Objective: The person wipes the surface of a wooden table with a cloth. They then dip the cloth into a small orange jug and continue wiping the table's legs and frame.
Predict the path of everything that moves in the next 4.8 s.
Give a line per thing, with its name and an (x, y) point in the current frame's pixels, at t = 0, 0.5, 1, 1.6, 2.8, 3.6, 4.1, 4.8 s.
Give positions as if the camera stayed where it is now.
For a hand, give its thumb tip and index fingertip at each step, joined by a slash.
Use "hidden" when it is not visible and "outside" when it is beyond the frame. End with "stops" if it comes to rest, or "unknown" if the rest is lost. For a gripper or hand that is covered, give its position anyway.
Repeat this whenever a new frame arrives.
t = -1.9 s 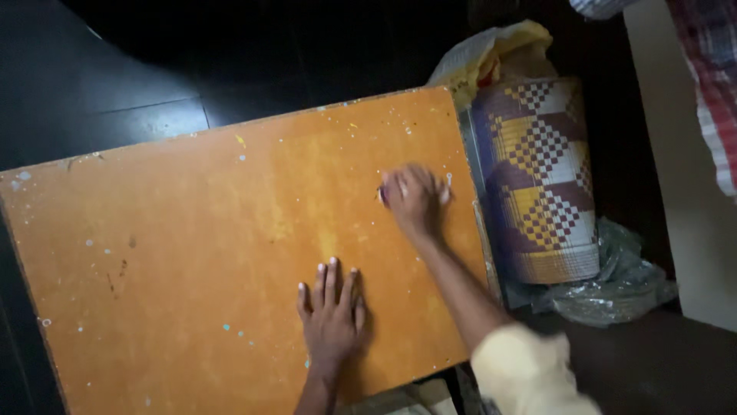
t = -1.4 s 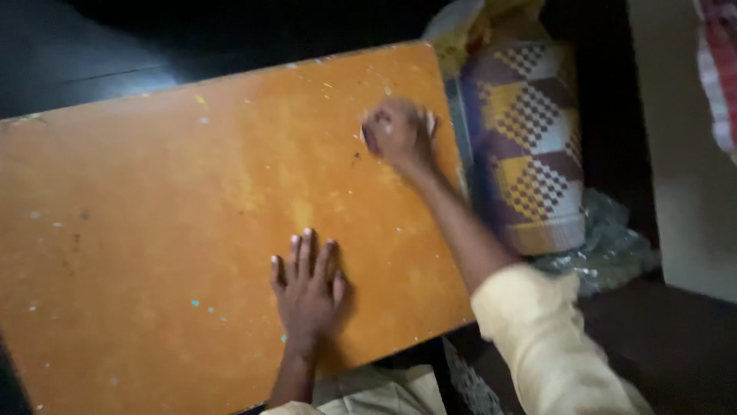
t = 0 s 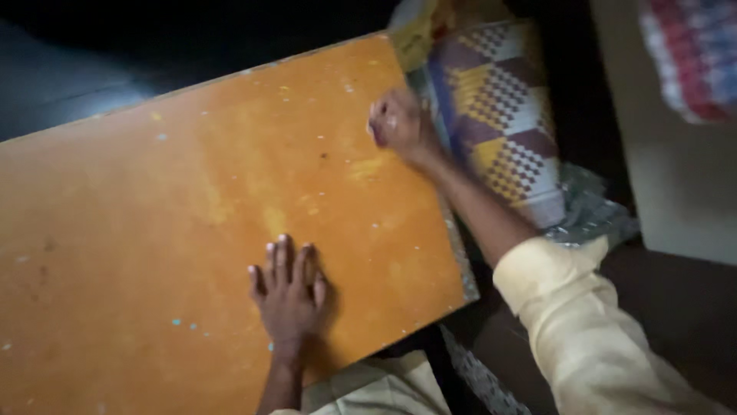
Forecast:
small pink patterned cloth: (389, 122) (443, 291) (389, 329) (171, 409) (301, 323) (255, 339) (278, 298) (356, 261)
left hand: (319, 276)/(305, 244) (315, 278)/(303, 249) (272, 360)/(274, 346) outside outside/(110, 406) (99, 392)/(128, 399) (101, 393)/(122, 393) (103, 382)/(123, 379)
right hand: (377, 117)/(385, 116) (429, 283)/(438, 278) (361, 324)/(369, 318) outside (283, 330)/(284, 331) (230, 349)/(232, 351) (258, 293)/(258, 288) (346, 252)/(348, 258)

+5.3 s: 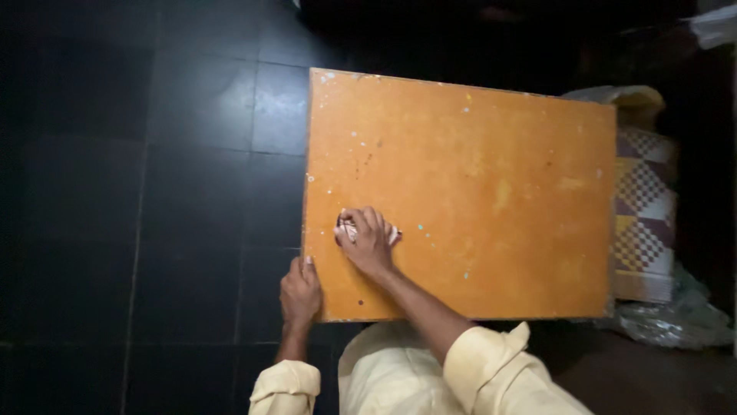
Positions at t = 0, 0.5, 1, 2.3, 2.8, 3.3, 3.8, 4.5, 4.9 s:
small pink patterned cloth: (364, 232) (453, 233) (473, 245) (477, 216) (443, 219) (310, 207) (531, 218) (379, 185) (543, 231)
left hand: (309, 258)/(308, 263) (310, 253)/(308, 258) (377, 255)/(372, 243) (399, 259)/(391, 248) (319, 265)/(299, 239) (317, 263)/(297, 237) (316, 263)/(294, 239) (309, 263)/(282, 241) (315, 262)/(290, 245)
right hand: (345, 234)/(348, 217) (457, 233)/(449, 229) (504, 227)/(475, 222) (467, 237)/(467, 227) (428, 244)/(421, 215) (302, 229)/(291, 200) (503, 224)/(511, 205) (370, 206)/(366, 189) (516, 236)/(536, 216)

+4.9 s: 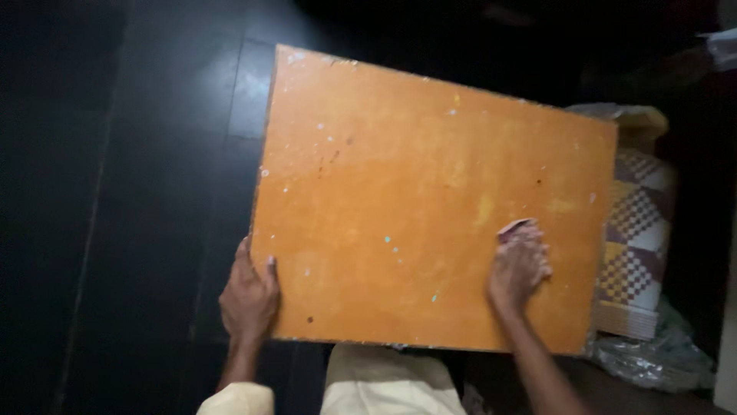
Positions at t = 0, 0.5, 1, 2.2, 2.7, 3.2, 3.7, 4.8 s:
small pink patterned cloth: (524, 244) (296, 166) (400, 158) (496, 154) (408, 188) (277, 47) (418, 72) (467, 134)
left hand: (270, 261)/(244, 238) (270, 258)/(247, 238) (258, 256)/(237, 234) (250, 236)/(225, 219) (253, 179)/(236, 188) (254, 178)/(240, 185) (254, 175)/(238, 180) (246, 176)/(232, 186)
right hand: (495, 247)/(518, 227) (278, 191)/(272, 150) (383, 176)/(388, 150) (478, 160)/(473, 152) (391, 214)/(393, 183) (241, 69)/(252, 26) (398, 92)/(413, 58) (447, 158)/(456, 129)

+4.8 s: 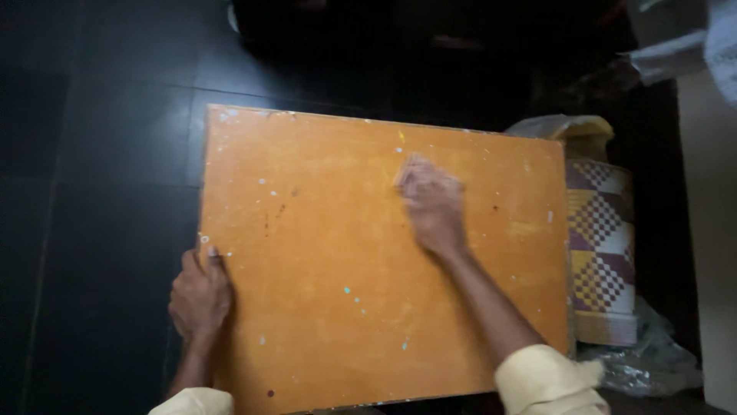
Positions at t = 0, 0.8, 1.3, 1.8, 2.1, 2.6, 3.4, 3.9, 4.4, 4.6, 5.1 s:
small pink patterned cloth: (426, 180) (371, 151) (226, 186) (233, 397) (267, 361) (264, 135) (305, 379) (306, 219) (298, 151) (272, 249) (324, 379)
left hand: (211, 250)/(199, 260) (223, 245)/(207, 252) (196, 246)/(189, 237) (177, 339)/(190, 329) (190, 345)/(196, 343) (209, 342)/(199, 345) (207, 355)/(196, 352) (216, 351)/(203, 351) (221, 348)/(203, 348) (214, 343)/(203, 340) (202, 339)/(171, 317)
right hand: (411, 205)/(415, 176) (332, 176)/(357, 135) (196, 224)/(203, 175) outside/(206, 403) (254, 402)/(243, 355) (239, 163)/(246, 122) outside/(287, 372) (284, 246)/(290, 203) (270, 176)/(286, 136) (250, 287)/(244, 249) (300, 412)/(306, 363)

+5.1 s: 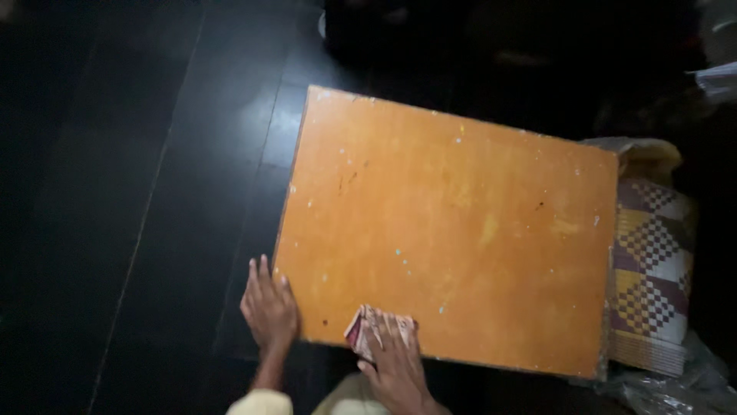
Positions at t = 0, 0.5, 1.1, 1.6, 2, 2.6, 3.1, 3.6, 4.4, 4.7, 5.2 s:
small pink patterned cloth: (380, 331) (401, 163) (408, 190) (411, 302) (426, 152) (427, 223) (435, 300) (451, 134) (457, 341) (457, 291) (469, 140)
left hand: (286, 277)/(265, 255) (346, 257)/(343, 229) (346, 260)/(343, 232) (345, 261)/(340, 233) (347, 260)/(342, 233) (348, 259)/(343, 232) (348, 259)/(341, 231) (350, 259)/(345, 232) (354, 263)/(350, 236) (375, 263)/(365, 236) (375, 262)/(365, 235)
right hand: (356, 356)/(366, 314) (379, 178)/(389, 150) (386, 206)/(400, 176) (384, 313)/(404, 281) (399, 161)/(421, 135) (398, 243)/(420, 209) (407, 307)/(432, 279) (422, 140)/(448, 115) (428, 349)/(451, 319) (423, 297)/(455, 270) (439, 143)/(465, 131)

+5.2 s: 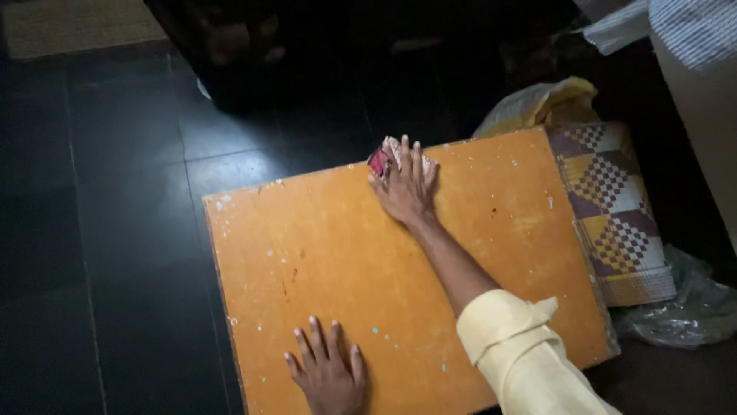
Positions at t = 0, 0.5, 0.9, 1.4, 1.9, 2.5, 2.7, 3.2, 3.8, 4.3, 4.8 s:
small pink patterned cloth: (402, 164) (437, 323) (488, 380) (435, 201) (436, 220) (503, 368) (476, 285) (434, 148) (489, 355) (501, 281) (457, 147)
left hand: (354, 345)/(331, 320) (356, 346)/(334, 320) (373, 339)/(354, 311) (396, 332)/(381, 304) (397, 336)/(381, 309) (396, 336)/(381, 308) (397, 335)/(382, 307) (391, 334)/(378, 308) (385, 327)/(371, 301) (420, 320)/(395, 295) (415, 321)/(391, 296)
right hand: (372, 180)/(394, 154) (415, 349)/(427, 307) (457, 399)/(479, 359) (404, 217)/(429, 178) (412, 246)/(429, 205) (470, 382)/(494, 344) (447, 305)/(471, 264) (408, 164)/(429, 132) (471, 374)/(483, 333) (474, 299)/(496, 260) (431, 161)/(452, 127)

